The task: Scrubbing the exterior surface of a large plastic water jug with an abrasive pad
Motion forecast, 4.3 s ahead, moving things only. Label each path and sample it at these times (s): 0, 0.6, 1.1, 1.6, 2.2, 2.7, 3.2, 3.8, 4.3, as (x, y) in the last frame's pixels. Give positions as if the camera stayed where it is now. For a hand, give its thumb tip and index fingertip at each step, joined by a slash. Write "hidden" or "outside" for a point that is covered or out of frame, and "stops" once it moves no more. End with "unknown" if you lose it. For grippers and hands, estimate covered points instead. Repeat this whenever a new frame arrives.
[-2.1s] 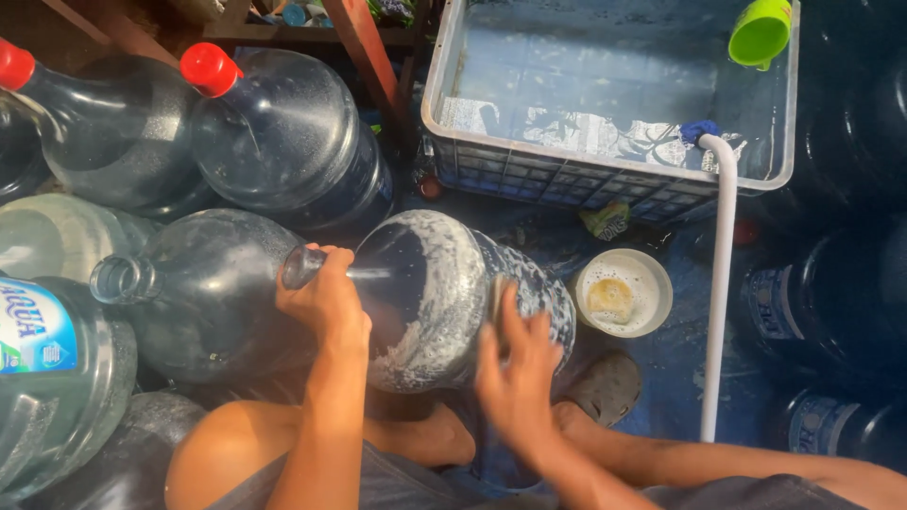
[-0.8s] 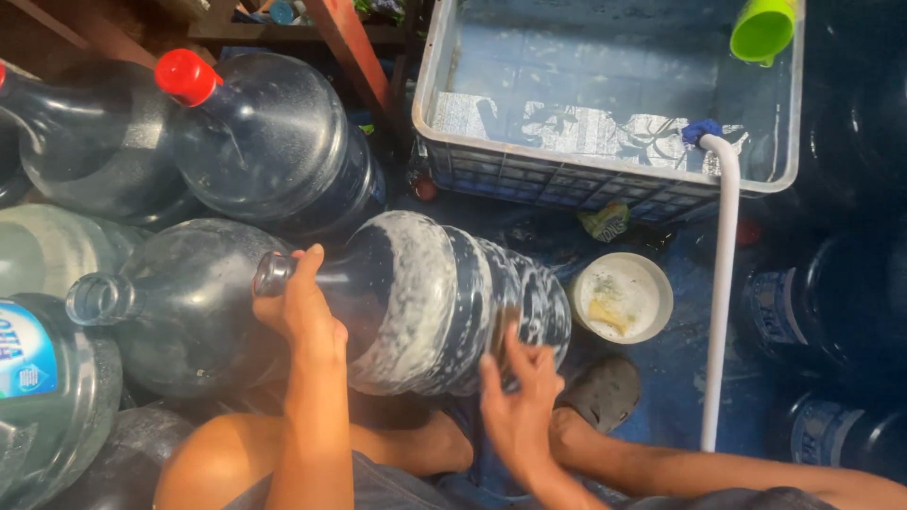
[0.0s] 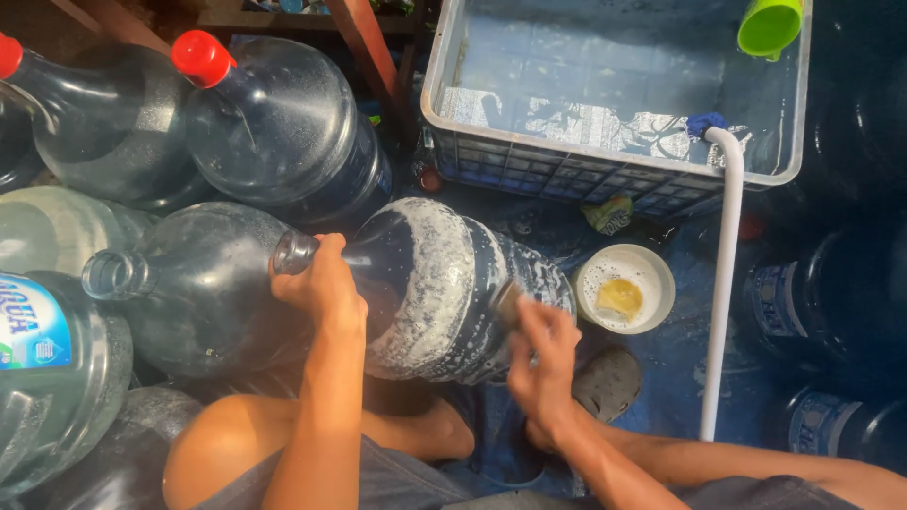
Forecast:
gray-brown abrasive pad: (507, 302) (524, 323) (513, 281) (495, 337) (612, 292) (518, 301) (518, 264) (533, 295) (615, 269)
left hand: (333, 242)/(293, 242) (333, 238)/(296, 248) (349, 238)/(314, 231) (345, 236)/(313, 223) (362, 254)/(321, 214) (333, 221)/(301, 224) (330, 230)/(302, 228) (336, 230)/(305, 226) (347, 242)/(314, 227)
right hand: (523, 337)/(522, 306) (533, 344)/(525, 323) (529, 315)/(521, 288) (525, 347)/(506, 332) (612, 308)/(610, 292) (497, 333)/(520, 302) (515, 303)/(523, 269) (544, 326)/(533, 298) (617, 304)/(616, 273)

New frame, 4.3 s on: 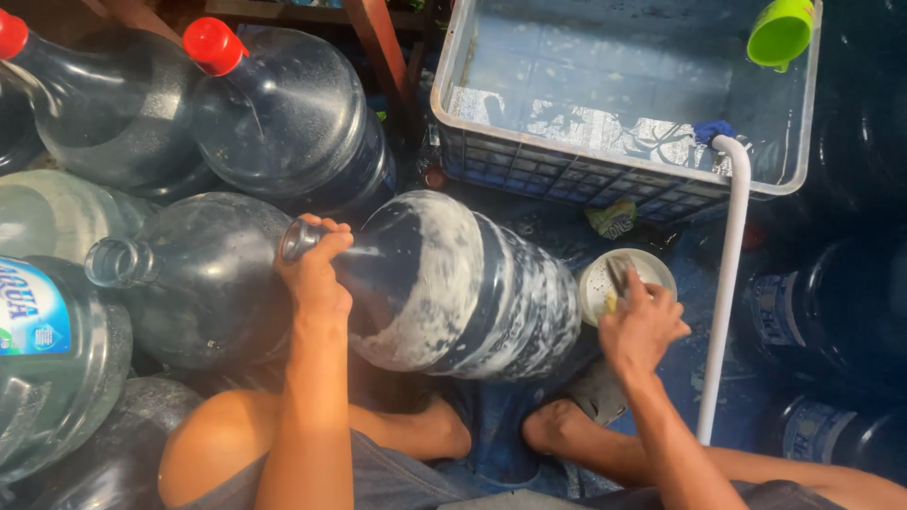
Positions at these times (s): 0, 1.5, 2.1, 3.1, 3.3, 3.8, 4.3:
gray-brown abrasive pad: (619, 273) (535, 275) (507, 346) (494, 281) (492, 301) (502, 293) (530, 265)
left hand: (355, 238)/(322, 222) (355, 224)/(318, 214) (342, 227)/(299, 229) (327, 232)/(304, 233) (332, 233)/(304, 230) (354, 235)/(324, 225) (350, 238)/(320, 229)
right hand: (620, 309)/(621, 278) (549, 315)/(539, 284) (544, 355)/(515, 334) (470, 324)/(492, 286) (469, 334)/(490, 297) (483, 326)/(500, 292) (523, 306)/(533, 276)

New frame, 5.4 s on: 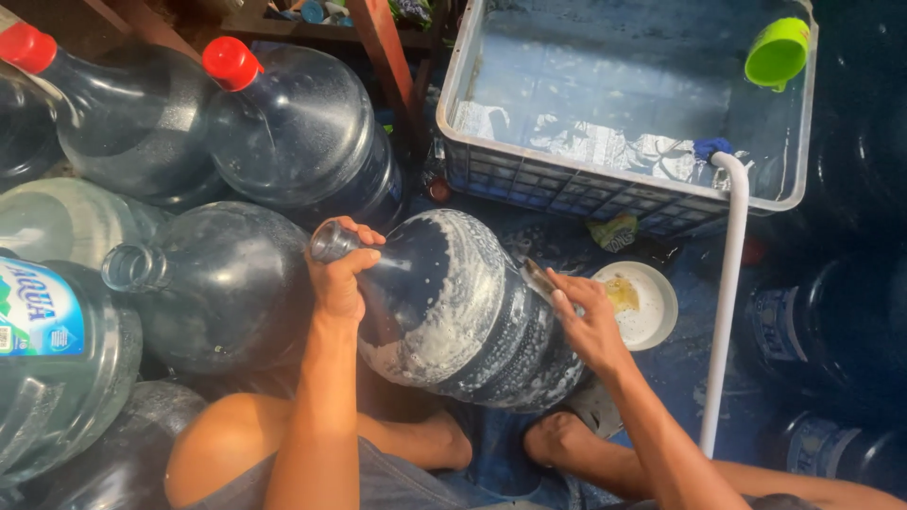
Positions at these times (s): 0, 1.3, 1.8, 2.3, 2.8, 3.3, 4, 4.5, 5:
soapy large plastic water jug: (453, 305) (438, 306) (434, 305) (440, 312) (439, 304) (436, 305) (434, 300) (443, 290) (446, 305)
gray-brown abrasive pad: (537, 278) hidden hidden (599, 275) (549, 266) (524, 283) (523, 279) (483, 336) (619, 299)
left hand: (380, 256)/(354, 231) (379, 256)/(353, 237) (379, 250)/(351, 232) (368, 239)/(338, 230) (370, 237)/(338, 223) (366, 239)/(341, 226) (365, 239)/(335, 227) (345, 239)/(321, 232) (357, 248)/(326, 239)

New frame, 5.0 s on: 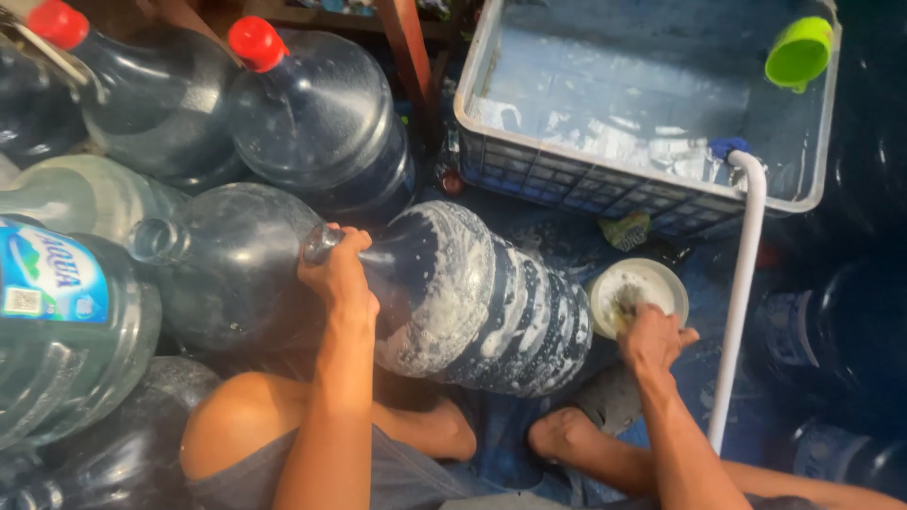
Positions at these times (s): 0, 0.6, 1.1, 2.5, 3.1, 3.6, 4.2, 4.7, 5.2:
gray-brown abrasive pad: (628, 300) (515, 263) (525, 263) (541, 259) (627, 298) (565, 291) (557, 303) (579, 292) (573, 294)
left hand: (371, 237)/(341, 227) (363, 238)/(336, 235) (369, 235)/(346, 229) (397, 239)/(369, 228) (370, 237)/(336, 230) (379, 218)/(327, 216) (369, 229)/(341, 221) (374, 226)/(346, 211) (363, 226)/(335, 212)
right hand: (630, 330)/(634, 317) (510, 290)/(520, 258) (517, 283)/(528, 264) (552, 263)/(551, 253) (619, 328)/(630, 295) (558, 307)/(571, 290) (562, 334)/(566, 298) (587, 309)/(587, 284) (581, 308)/(582, 284)

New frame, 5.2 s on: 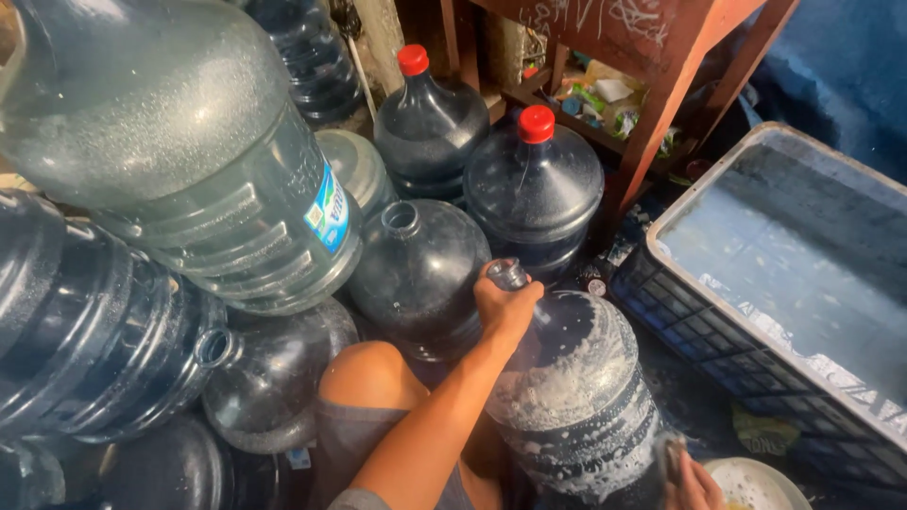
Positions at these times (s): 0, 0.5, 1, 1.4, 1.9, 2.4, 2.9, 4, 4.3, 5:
soapy large plastic water jug: (570, 390) (572, 383) (575, 378) (575, 384) (602, 369) (588, 374) (584, 374) (582, 360) (591, 368) (593, 378)
gray-brown abrasive pad: (672, 456) (697, 465) (654, 452) (777, 509) (735, 502) (731, 452) (655, 428) (692, 442) (672, 469) (685, 421)
left hand: (535, 287)/(517, 264) (530, 282)/(503, 262) (533, 284)/(497, 263) (529, 292)/(500, 275) (553, 298)/(527, 256) (536, 292)/(509, 274) (534, 296)/(514, 271) (544, 272)/(510, 254) (545, 283)/(529, 264) (563, 290)/(543, 265)
right hand: (674, 476)/(688, 453) (692, 488)/(709, 458) (649, 481)/(663, 457) outside (710, 505)/(730, 502) (730, 473)/(745, 454) (639, 446)/(664, 424) (674, 453)/(705, 440) (648, 478)/(678, 466) (681, 439)/(703, 423)

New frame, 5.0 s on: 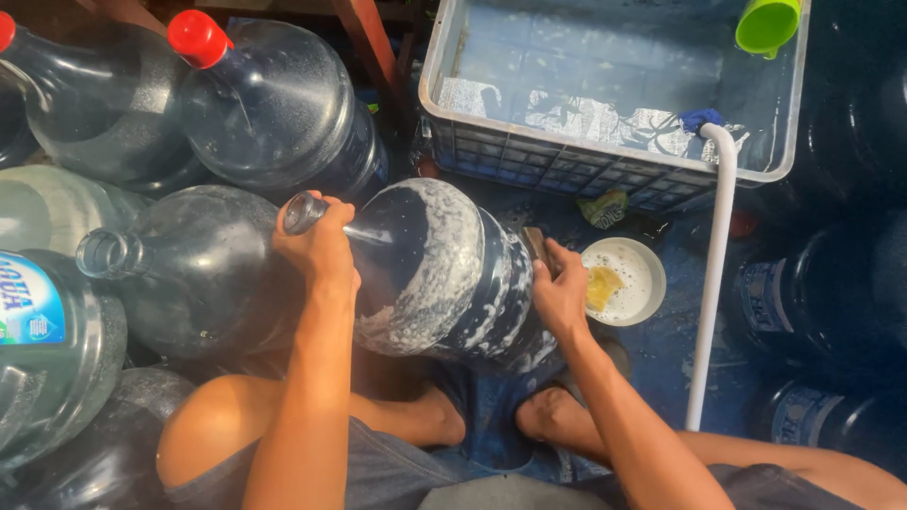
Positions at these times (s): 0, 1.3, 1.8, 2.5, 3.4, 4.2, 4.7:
gray-brown abrasive pad: (537, 248) (502, 220) (506, 233) (511, 250) (519, 260) (566, 289) (608, 274)
left hand: (354, 210)/(320, 196) (334, 216)/(299, 209) (337, 218)/(307, 207) (338, 218)/(302, 209) (342, 220)/(310, 210) (333, 242)/(306, 210) (328, 196)/(285, 198)
right hand: (540, 265)/(551, 240) (505, 229)/(505, 221) (500, 248)/(509, 236) (510, 279)/(525, 243) (537, 291)/(527, 255) (583, 320)/(570, 287) (609, 285)/(613, 276)

